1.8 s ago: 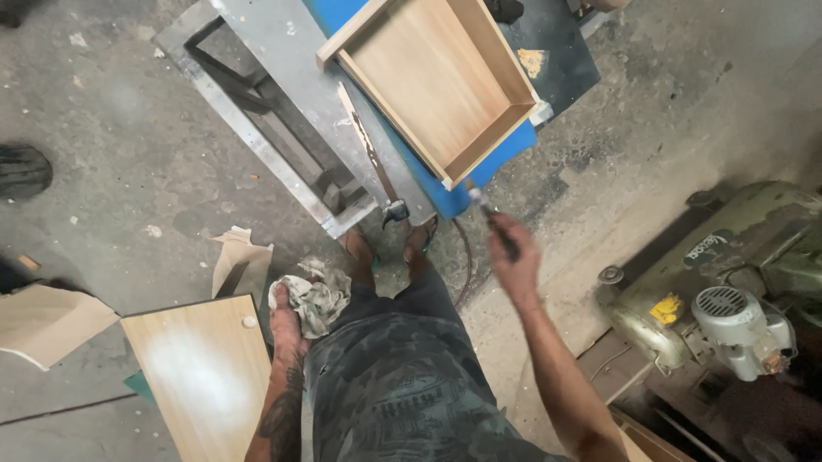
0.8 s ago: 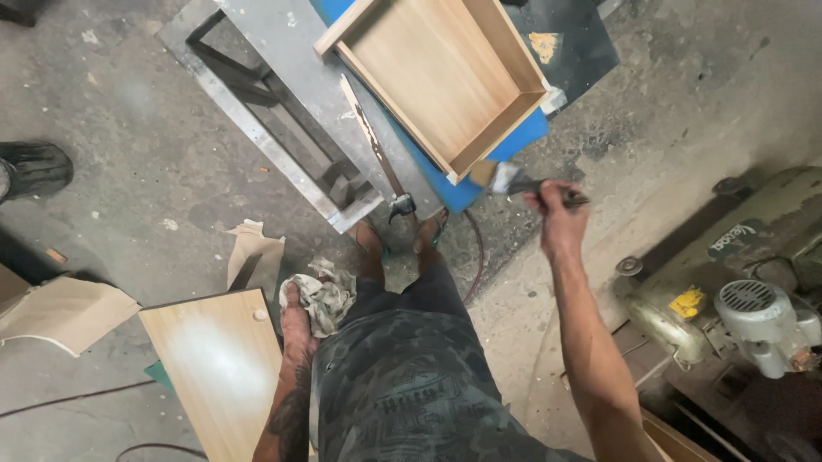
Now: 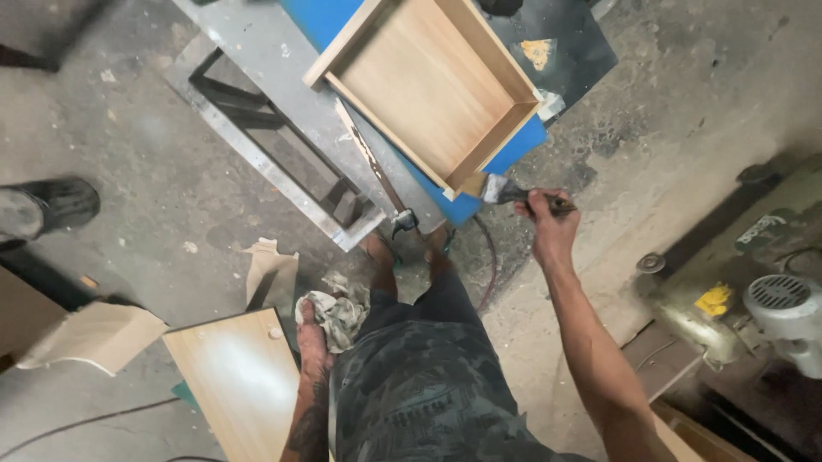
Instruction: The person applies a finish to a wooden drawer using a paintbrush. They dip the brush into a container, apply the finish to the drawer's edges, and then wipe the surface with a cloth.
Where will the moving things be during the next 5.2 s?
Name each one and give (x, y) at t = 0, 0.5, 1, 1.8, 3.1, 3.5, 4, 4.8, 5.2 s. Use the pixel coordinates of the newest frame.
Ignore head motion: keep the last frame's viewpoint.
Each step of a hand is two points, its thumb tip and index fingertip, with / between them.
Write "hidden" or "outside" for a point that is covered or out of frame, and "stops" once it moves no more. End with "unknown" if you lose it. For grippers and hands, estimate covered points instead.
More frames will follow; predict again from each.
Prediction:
black-handled paintbrush: (514, 193) (578, 149) (535, 181) (525, 181) (499, 213) (522, 196) (509, 206) (576, 172) (516, 225)
right hand: (530, 190)/(534, 197) (590, 162)/(591, 162) (548, 190)/(547, 188) (535, 192)/(537, 188) (518, 210)/(515, 213) (536, 200)/(536, 199) (522, 206)/(518, 209) (582, 189)/(586, 182) (528, 231)/(531, 221)

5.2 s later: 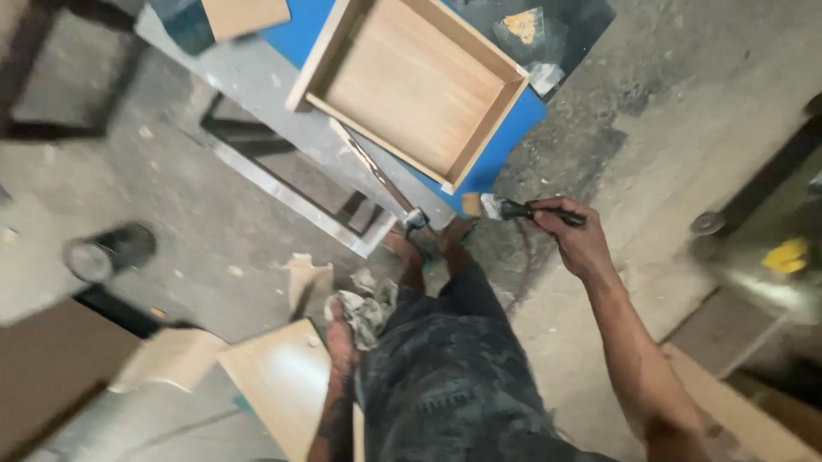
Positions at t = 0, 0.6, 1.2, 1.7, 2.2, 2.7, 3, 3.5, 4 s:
black-handled paintbrush: (518, 209) (571, 133) (593, 128) (601, 100) (587, 101) (566, 111) (529, 177) (537, 153) (526, 166)
crumpled off-white cloth: (363, 308) (424, 300) (583, 301) (575, 303) (523, 304) (489, 327) stops
left hand: (333, 301)/(341, 314) (390, 302)/(402, 299) (558, 320)/(575, 309) (557, 302)/(573, 303) (513, 299)/(522, 304) (478, 329)/(482, 328) (487, 330)/(488, 328) (485, 327)/(491, 325) (483, 324)/(488, 322)
right hand: (530, 213)/(533, 203) (588, 143)/(583, 131) (622, 159)/(600, 150) (628, 125)/(611, 104) (608, 128)/(596, 102) (578, 139)/(568, 115) (544, 201)/(531, 183) (551, 183)/(537, 164) (539, 196)/(525, 180)

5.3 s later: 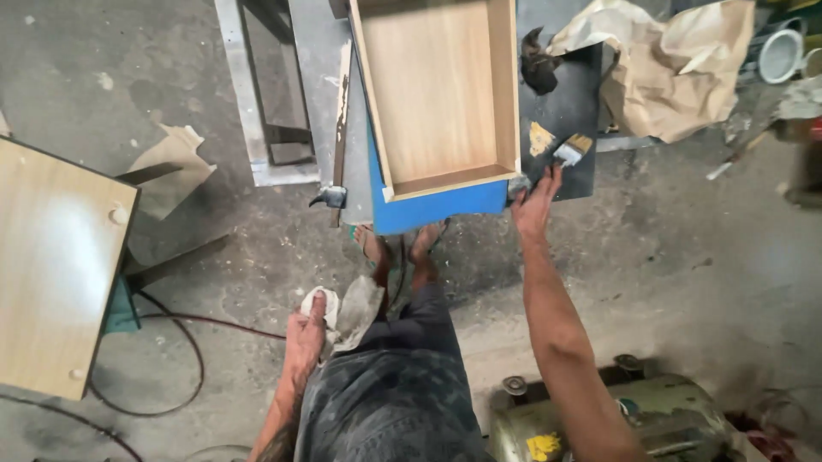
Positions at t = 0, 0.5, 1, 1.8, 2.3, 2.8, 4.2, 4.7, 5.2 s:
crumpled off-white cloth: (347, 312) (448, 277) (494, 278) (472, 232) (458, 188) (447, 191) (549, 168) (548, 178) (439, 196)
left hand: (322, 296)/(327, 327) (440, 240)/(441, 238) (480, 288)/(479, 255) (480, 239)/(482, 241) (491, 238)/(488, 234) (473, 315)/(468, 312) (464, 314)/(457, 312) stops
right hand: (522, 189)/(547, 164) (449, 304)/(456, 270) (485, 241)/(489, 229) (451, 215)/(456, 195) (424, 190)/(424, 179) (403, 196)/(409, 184) (519, 170)/(524, 154) (517, 170)/(522, 157) (400, 196)/(405, 184)

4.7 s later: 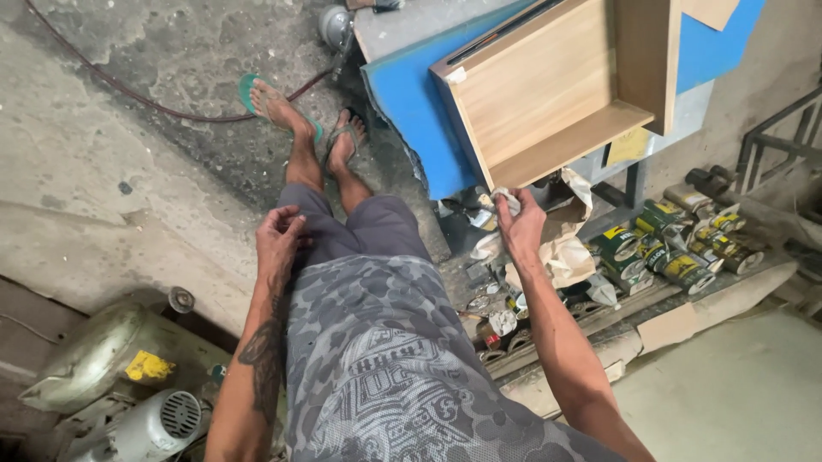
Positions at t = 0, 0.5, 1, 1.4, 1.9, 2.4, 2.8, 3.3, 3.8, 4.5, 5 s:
crumpled off-white cloth: (497, 225) (478, 138) (485, 250) (424, 231) (434, 216) (426, 192) (423, 151) (415, 125) (407, 121) (448, 211) (452, 174)
left hand: (302, 217)/(295, 208) (300, 217)/(293, 210) (359, 201)/(359, 197) (436, 188)/(430, 208) (255, 70)/(254, 76) (239, 72)/(240, 79) (213, 41)/(215, 48) (207, 16)/(210, 26) (216, 7)/(217, 20) (224, 12)/(224, 23) (230, 20)/(225, 27)
right hand: (495, 196)/(503, 194) (465, 92)/(473, 92) (500, 218)/(502, 217) (441, 210)/(455, 194) (458, 212)/(469, 207) (454, 190)/(468, 182) (447, 147)/(473, 130) (427, 120)/(459, 96) (420, 116)/(457, 93) (463, 216)/(484, 207) (479, 176)/(483, 172)

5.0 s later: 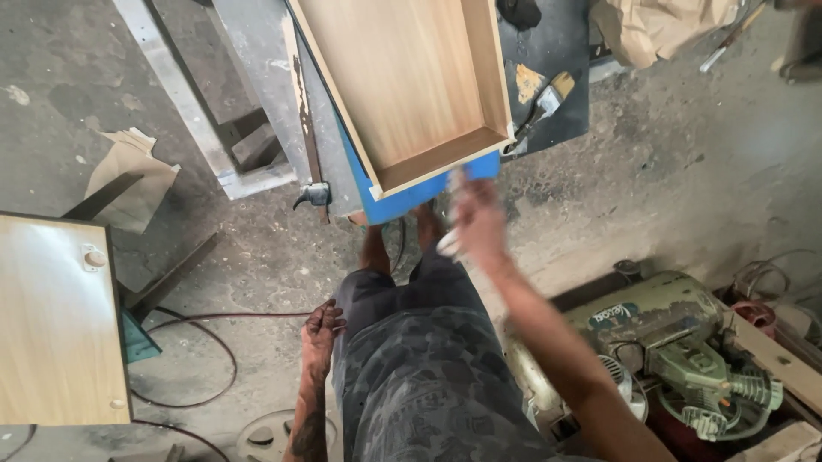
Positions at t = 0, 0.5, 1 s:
crumpled off-white cloth: (453, 218) (398, 238) (535, 235)
left hand: (330, 306)/(335, 300) (323, 306)/(327, 297) (323, 287)/(326, 280)
right hand: (467, 183)/(464, 179) (406, 227)/(386, 192) (566, 200)/(565, 190)

